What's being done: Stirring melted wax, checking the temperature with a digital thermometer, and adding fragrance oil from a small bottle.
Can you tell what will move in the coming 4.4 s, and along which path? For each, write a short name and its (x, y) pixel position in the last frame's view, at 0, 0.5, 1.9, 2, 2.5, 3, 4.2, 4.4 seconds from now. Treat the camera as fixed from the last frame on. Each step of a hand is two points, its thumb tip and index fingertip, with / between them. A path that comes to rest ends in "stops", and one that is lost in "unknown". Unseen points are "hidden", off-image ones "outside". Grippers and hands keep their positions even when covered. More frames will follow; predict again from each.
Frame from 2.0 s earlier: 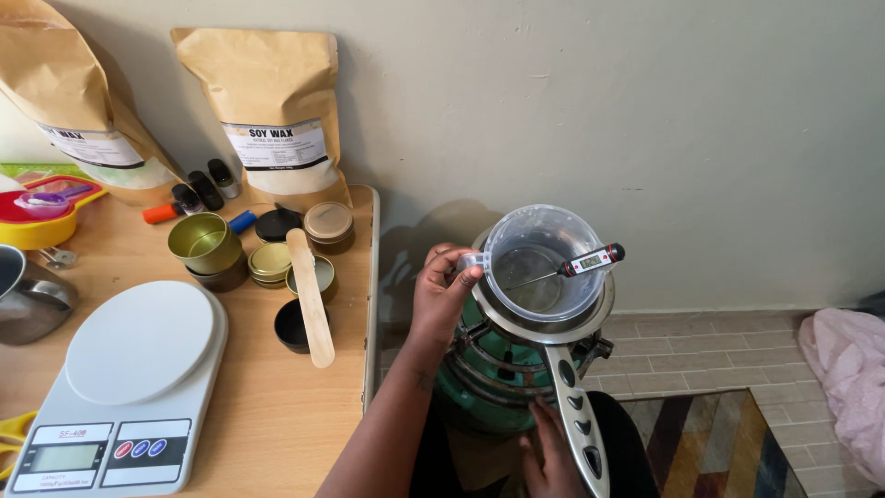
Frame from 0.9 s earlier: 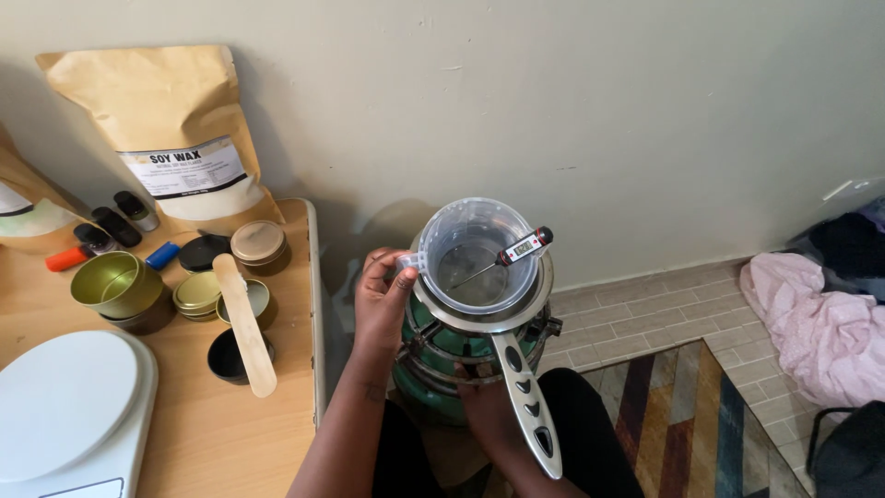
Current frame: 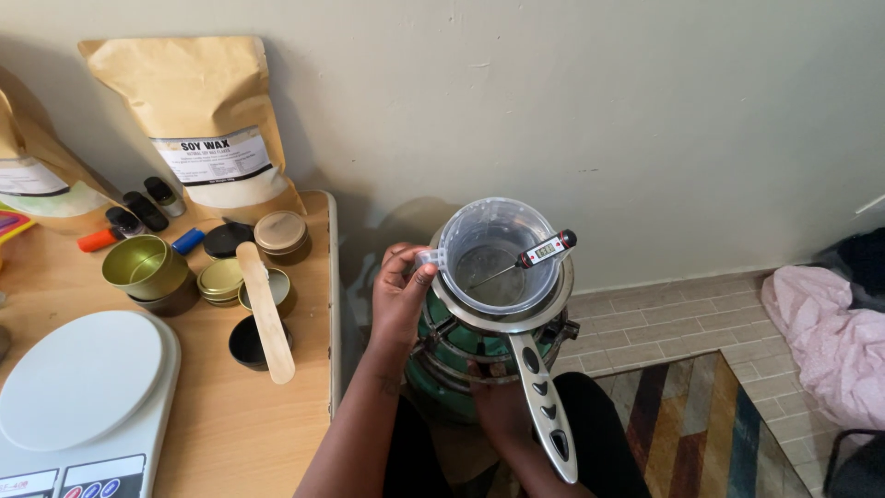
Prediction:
right hand: (470, 366)/(491, 355) (470, 368)/(493, 345) (470, 372)/(488, 347) (469, 369)/(487, 345) (478, 383)/(481, 371) (483, 392)/(487, 372) (486, 398)/(491, 401) (488, 399)/(494, 406)

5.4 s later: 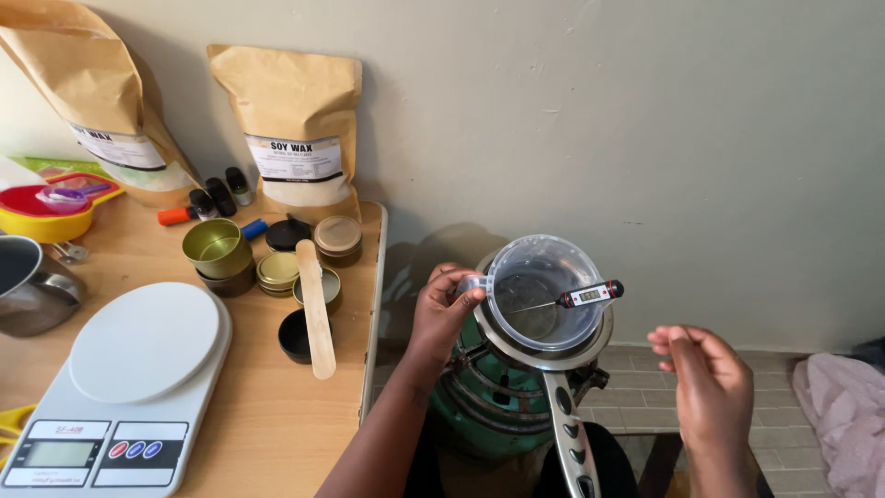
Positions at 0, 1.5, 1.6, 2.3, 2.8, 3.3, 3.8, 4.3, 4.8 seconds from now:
right hand: (675, 341)/(668, 333) (618, 304)/(624, 282) (618, 305)/(624, 283) (620, 305)/(624, 284) (622, 307)/(624, 285) (622, 308)/(625, 286) (745, 351)/(737, 336) (751, 394)/(740, 377) (734, 389)/(726, 373)

